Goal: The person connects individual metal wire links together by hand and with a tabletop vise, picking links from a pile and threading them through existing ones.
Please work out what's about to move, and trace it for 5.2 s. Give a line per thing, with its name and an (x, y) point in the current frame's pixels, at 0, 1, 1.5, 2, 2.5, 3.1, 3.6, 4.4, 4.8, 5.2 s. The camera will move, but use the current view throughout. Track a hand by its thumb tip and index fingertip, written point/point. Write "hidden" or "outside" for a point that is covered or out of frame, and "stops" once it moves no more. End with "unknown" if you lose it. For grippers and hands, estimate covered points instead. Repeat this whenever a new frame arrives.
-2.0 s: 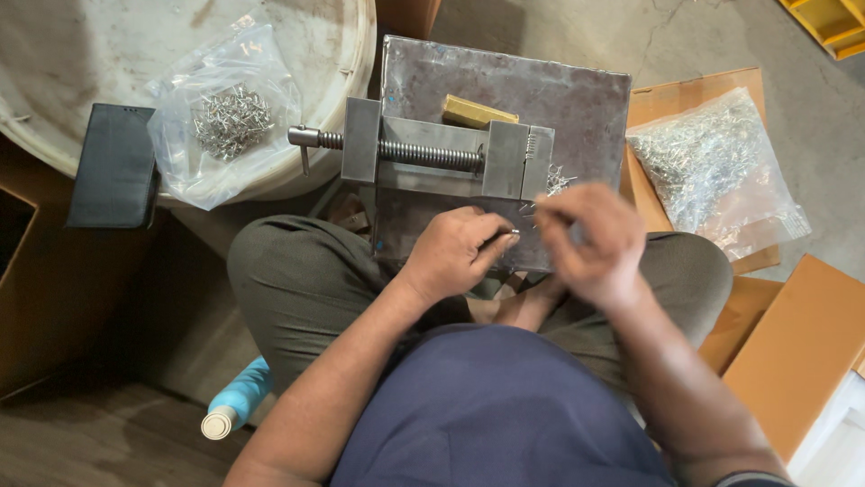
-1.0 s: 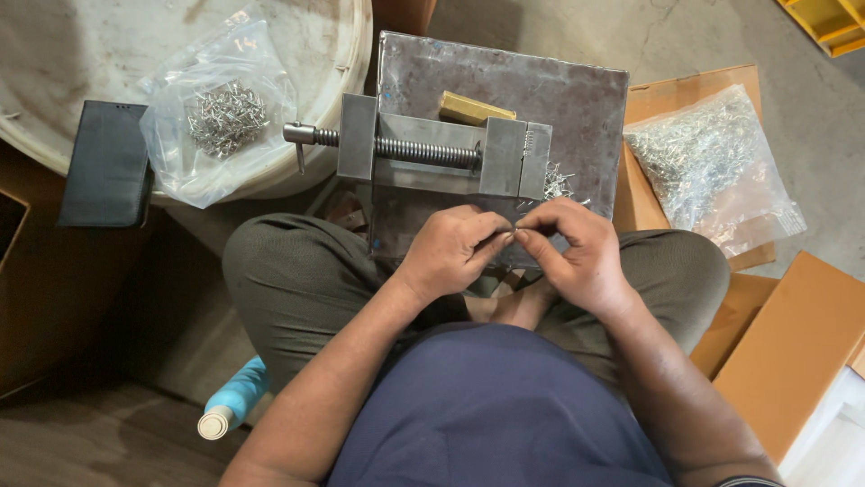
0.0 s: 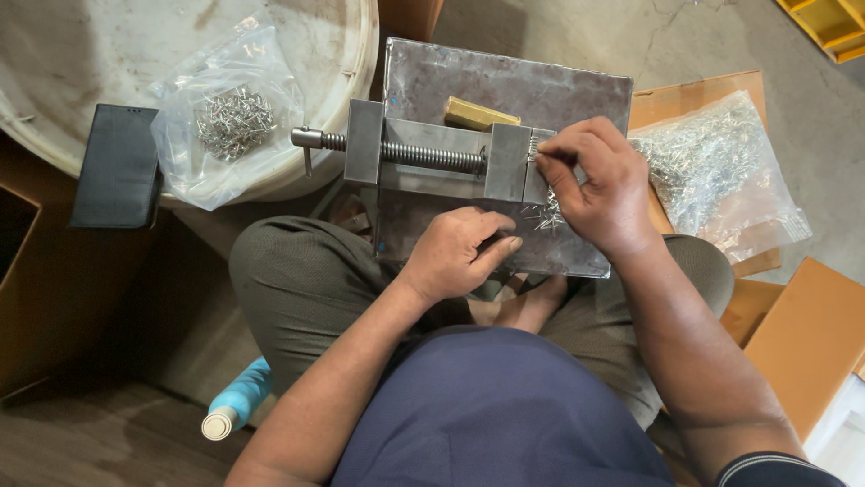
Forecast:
small metal wire link: hidden hidden (545, 219) (547, 219) (523, 238) (535, 234) (542, 158) hidden hidden hidden
right hand: (543, 156)/(549, 148) (560, 226)/(561, 212) (555, 227)/(558, 215) (556, 220)/(563, 216) (526, 228)/(529, 220) (547, 235)/(552, 226) (556, 161)/(560, 152) (588, 176)/(590, 165) (567, 239)/(568, 228) (557, 234)/(560, 227)

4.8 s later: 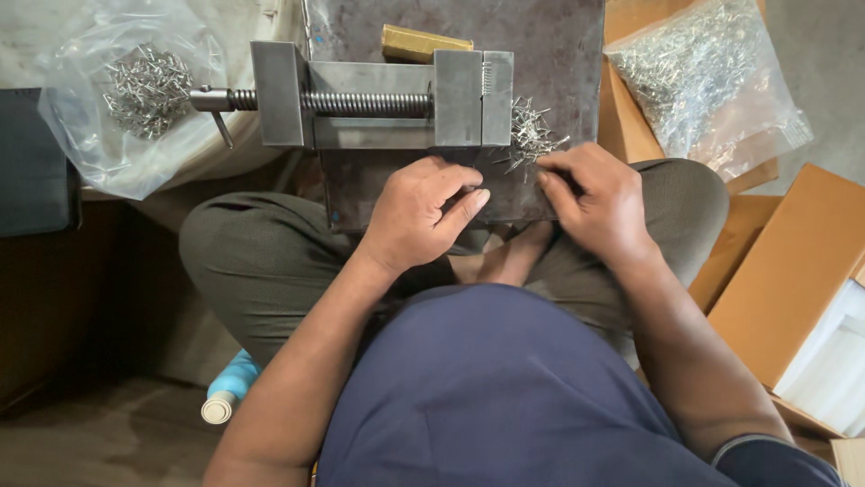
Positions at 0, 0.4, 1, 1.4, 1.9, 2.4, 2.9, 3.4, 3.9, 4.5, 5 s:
small metal wire link: hidden (525, 168) (500, 186) (504, 192) (500, 191) (520, 116) (507, 97) (510, 92) stops
left hand: (483, 197)/(475, 184) (485, 198)/(477, 185) (500, 205)/(495, 187) (498, 210)/(495, 199) (492, 209)/(490, 196) (498, 201)/(492, 182) stops
right hand: (545, 177)/(545, 164) (534, 172)/(536, 163) (508, 184)/(515, 177) (507, 188)/(515, 179) (507, 200)/(507, 187) (536, 118)/(543, 109) (521, 98)/(527, 89) (522, 94)/(528, 85) stops

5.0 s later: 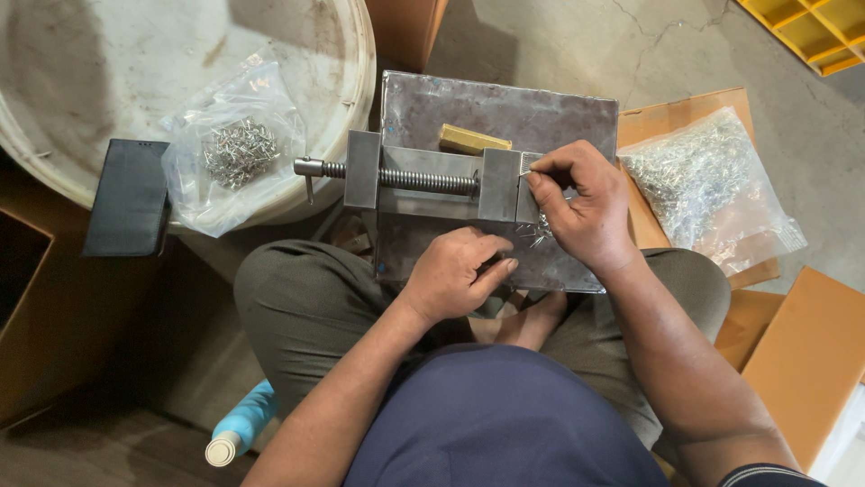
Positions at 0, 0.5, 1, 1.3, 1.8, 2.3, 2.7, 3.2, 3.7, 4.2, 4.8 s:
left hand: (512, 265)/(509, 250) (511, 265)/(506, 249) (507, 264)/(502, 250) (501, 260)/(498, 248) (487, 248)/(485, 242) (487, 249)/(483, 244) (488, 251)/(484, 244) (494, 256)/(492, 248) (495, 257)/(492, 248) (493, 252)/(496, 240) (486, 267)/(506, 236)
right hand: (534, 177)/(539, 171) (524, 183)/(526, 175) (577, 212)/(579, 207) (544, 248)/(547, 238) (504, 251)/(509, 240) (521, 256)/(522, 243) (513, 257)/(509, 243) (514, 254)/(521, 247) (511, 246)/(518, 239) (506, 260)/(508, 250) (512, 257)/(514, 248)

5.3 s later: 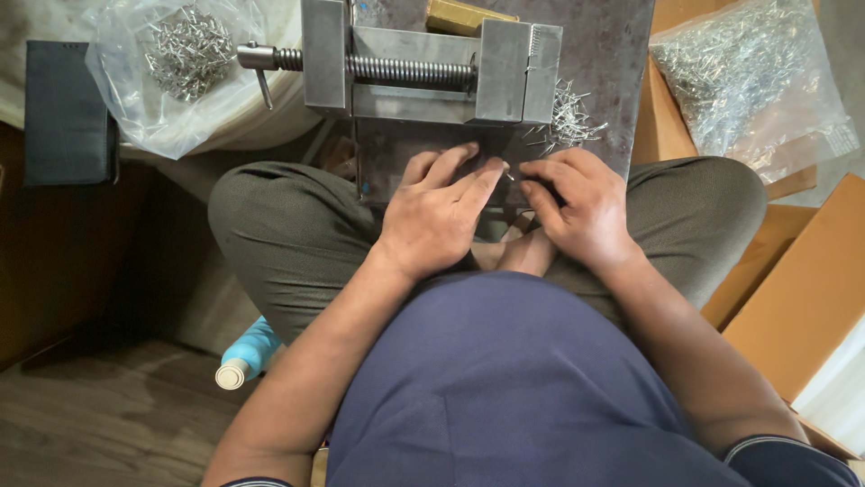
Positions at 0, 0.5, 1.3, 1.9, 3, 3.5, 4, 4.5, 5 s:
small metal wire link: (510, 176) (514, 177) (536, 175) (538, 76) hidden hidden hidden hidden hidden
left hand: (479, 199)/(496, 163) (487, 207)/(504, 169) (514, 198)/(514, 173) (507, 191)/(503, 166) (504, 192)/(499, 167) (499, 187)/(500, 159) (499, 205)/(524, 161) (507, 195)/(518, 166) (515, 202)/(506, 178)
right hand: (526, 183)/(528, 167) (521, 190)/(522, 180) (542, 172)/(549, 164) (551, 73)/(559, 68) (544, 158)/(542, 142) (538, 170)/(540, 157) (542, 166)/(544, 148) (536, 186)/(536, 180) (538, 182)/(545, 171)

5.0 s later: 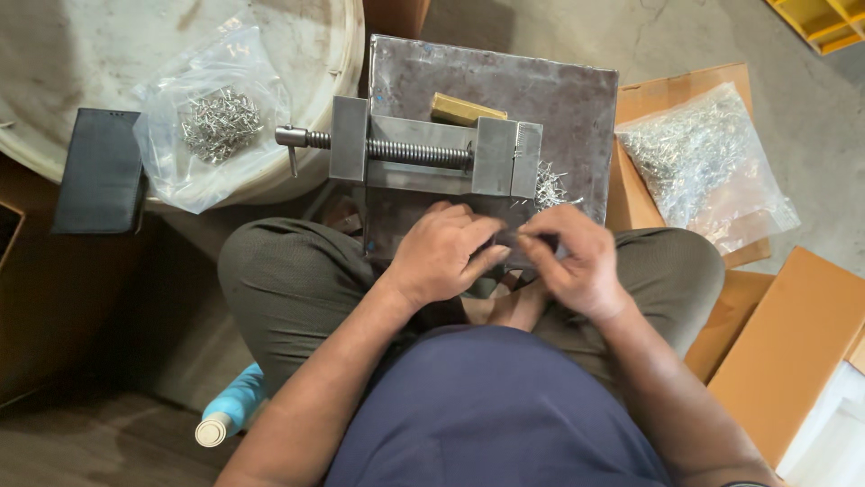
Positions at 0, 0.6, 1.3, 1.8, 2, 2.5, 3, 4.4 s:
small metal wire link: (516, 233) (522, 149) hidden hidden hidden hidden hidden hidden
small metal wire link: hidden hidden hidden (527, 215) (527, 213) (516, 224) (501, 236) (521, 157)
right hand: (524, 237)/(529, 228) (533, 152)/(539, 145) (580, 180)/(584, 170) (540, 220)/(539, 208) (539, 217)/(536, 208) (523, 229)/(525, 220) (511, 249)/(512, 237) (554, 160)/(556, 146)

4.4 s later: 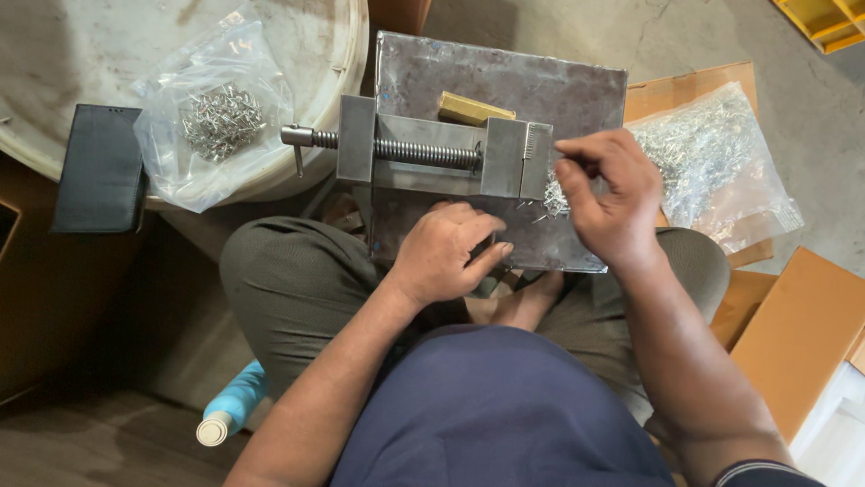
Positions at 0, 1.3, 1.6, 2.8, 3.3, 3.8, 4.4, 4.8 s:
small metal wire link: hidden (527, 229) (527, 229) (513, 241) (537, 166) stops
right hand: (562, 161)/(565, 147) (548, 244)/(550, 226) (530, 259)/(534, 231) (525, 242)/(531, 233) (551, 170)/(555, 163) (544, 168)/(550, 163) stops

